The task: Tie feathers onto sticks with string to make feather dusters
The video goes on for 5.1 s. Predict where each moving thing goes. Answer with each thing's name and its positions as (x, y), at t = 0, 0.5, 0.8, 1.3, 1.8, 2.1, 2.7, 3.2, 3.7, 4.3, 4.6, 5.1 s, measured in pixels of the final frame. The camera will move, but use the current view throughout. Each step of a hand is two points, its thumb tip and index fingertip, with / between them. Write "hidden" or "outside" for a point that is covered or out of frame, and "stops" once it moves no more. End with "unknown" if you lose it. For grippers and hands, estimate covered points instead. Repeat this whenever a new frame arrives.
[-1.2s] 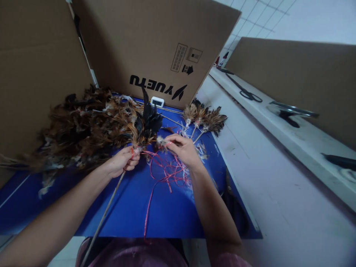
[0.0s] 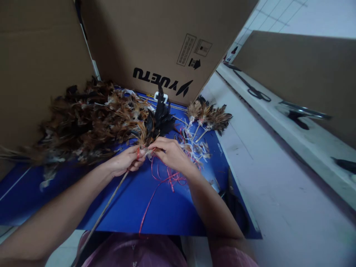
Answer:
stick duster with black and brown feathers: (143, 149) (144, 149) (143, 147) (141, 144) (140, 142) (141, 144) (142, 148) (141, 146) (141, 145) (145, 147) stops
small brown feather tuft: (152, 151) (156, 148) (157, 146) (154, 141) (153, 138) (154, 140) (154, 143) (155, 142) (154, 142) (163, 147) (185, 149) (167, 159)
left hand: (147, 151)/(143, 155) (148, 153)/(144, 156) (148, 152)/(139, 156) (145, 149)/(137, 153) (144, 147)/(135, 151) (145, 148)/(135, 151) (146, 151)/(136, 155) (144, 150)/(135, 154) (144, 149)/(134, 153) (149, 153)/(142, 156) (149, 153)/(139, 156) (149, 154)/(139, 158)
right hand: (155, 149)/(147, 151) (153, 149)/(148, 147) (153, 147)/(151, 144) (156, 154)/(158, 151) (197, 137)/(193, 136) (173, 149)/(169, 145) (163, 148)/(159, 148) (165, 151)/(164, 154) (168, 156)/(164, 155) (155, 149)/(155, 149) (174, 148)/(174, 148) (155, 163)/(158, 166)

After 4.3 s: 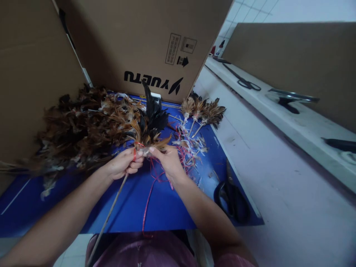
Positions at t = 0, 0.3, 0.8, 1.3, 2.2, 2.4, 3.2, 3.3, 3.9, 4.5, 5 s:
stick duster with black and brown feathers: (140, 148) (140, 148) (141, 149) (141, 149) (144, 150) (145, 150) (143, 152) (144, 153) (145, 154) (149, 156) (148, 163)
small brown feather tuft: (157, 145) (179, 145) (163, 157) (155, 151) (175, 163) (172, 163) (165, 154) (160, 154) (158, 154) (161, 153) (162, 155)
pink-red string: (154, 171) (155, 170) (152, 170) (153, 174) (156, 169) (156, 169) (154, 174) (155, 177) (153, 180) (154, 180) (155, 183)
left hand: (144, 153)/(138, 156) (144, 152)/(136, 157) (145, 153)/(136, 159) (143, 154)/(137, 159) (149, 153)/(140, 157) (150, 153)/(142, 156) (149, 154)/(141, 157) (150, 155)/(142, 157) (151, 155)/(146, 161) (148, 159)/(147, 158) (146, 161)/(144, 164)
right hand: (150, 148)/(151, 148) (168, 145)/(168, 145) (151, 162)/(155, 164) (141, 158)/(148, 159) (161, 164)/(160, 166) (161, 166)/(161, 169) (155, 157)/(154, 156) (149, 157)/(149, 159) (149, 158)/(148, 161) (151, 159)/(152, 163) (153, 161)/(154, 164)

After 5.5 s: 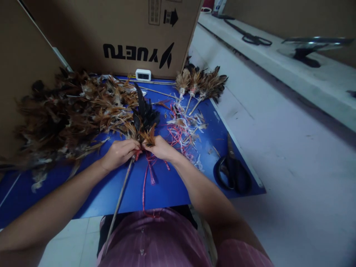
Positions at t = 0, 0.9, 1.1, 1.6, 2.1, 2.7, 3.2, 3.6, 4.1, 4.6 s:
small brown feather tuft: (149, 138) (149, 154) (147, 154) (147, 144) (146, 139) (143, 138) (142, 139) (140, 143) (142, 142) (139, 146)
left hand: (139, 151)/(139, 152) (139, 151)/(142, 151) (138, 151)/(141, 152) (139, 150)/(137, 150) (138, 151)/(135, 152) (131, 153)/(135, 153) (130, 155)/(136, 156) (130, 156)/(135, 157) (133, 157)/(135, 156) (133, 156)/(135, 156)
right hand: (143, 146)/(144, 149) (146, 159)/(142, 160) (143, 154)/(138, 157) (145, 148)/(142, 151) (143, 144)/(137, 144) (139, 145)/(132, 142) (141, 146)/(132, 145) (143, 147)/(132, 144) (139, 147)/(136, 140) (139, 149)/(137, 146)

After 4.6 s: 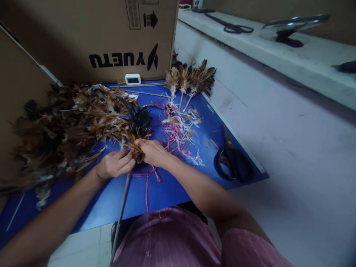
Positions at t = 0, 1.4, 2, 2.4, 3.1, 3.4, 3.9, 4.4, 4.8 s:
small brown feather tuft: (137, 151) (141, 143) (142, 143) stops
left hand: (132, 161)/(134, 161) (135, 161)/(138, 160) (136, 162)/(140, 160) (136, 162)/(140, 161) (134, 157)/(139, 153) (135, 154)/(139, 150) (137, 153)/(139, 152) stops

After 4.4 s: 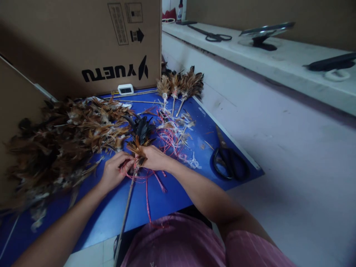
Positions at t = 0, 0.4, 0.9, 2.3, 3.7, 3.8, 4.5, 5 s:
stick duster with black and brown feathers: (137, 162) (136, 163) (137, 164) (136, 164) (133, 161) (133, 160) (132, 162) (130, 166)
small brown feather tuft: (139, 152) (140, 151) (139, 153) (139, 151) (145, 146) (146, 146) (147, 148) (142, 156)
pink-red string: (147, 178) (147, 177) (147, 179) (147, 179) (145, 171) (145, 171) (145, 170) (144, 174)
left hand: (133, 162)/(134, 161) (133, 161)/(133, 162) (134, 163)/(134, 162) (134, 162)/(134, 162) (127, 157)/(126, 162) (127, 157)/(126, 161) (129, 160)/(127, 162) (131, 158)/(129, 159)
right hand: (136, 164)/(137, 160) (137, 163)/(136, 160) (136, 163)/(136, 160) (137, 161)/(136, 160) (143, 154)/(141, 157) (144, 154)/(142, 157) (143, 154)/(144, 157) (141, 158)/(139, 162)

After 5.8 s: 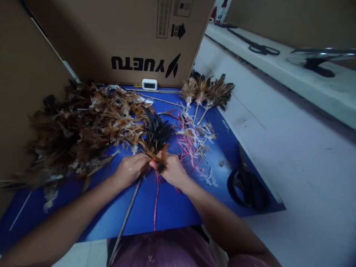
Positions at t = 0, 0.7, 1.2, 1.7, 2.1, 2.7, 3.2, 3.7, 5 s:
small brown feather tuft: (160, 159) (165, 152) (236, 144) (154, 156) (156, 158) (154, 164) (157, 161) stops
pink-red string: (158, 178) (160, 173) (162, 166) (159, 180) stops
left hand: (149, 164)/(152, 163) (151, 163)/(152, 163) (149, 163)/(151, 163) (147, 162)/(149, 164) (148, 162)/(150, 163) (146, 161)/(144, 161) (147, 160)/(140, 157) (148, 165)/(148, 160) (147, 160)/(149, 161)
right hand: (152, 163)/(154, 166) (155, 158)/(155, 158) (206, 141)/(203, 140) (157, 163)/(150, 160) (156, 162)/(152, 164) (152, 164)/(147, 164) (150, 162)/(151, 167) (151, 162)/(152, 167) (151, 160)/(149, 164)

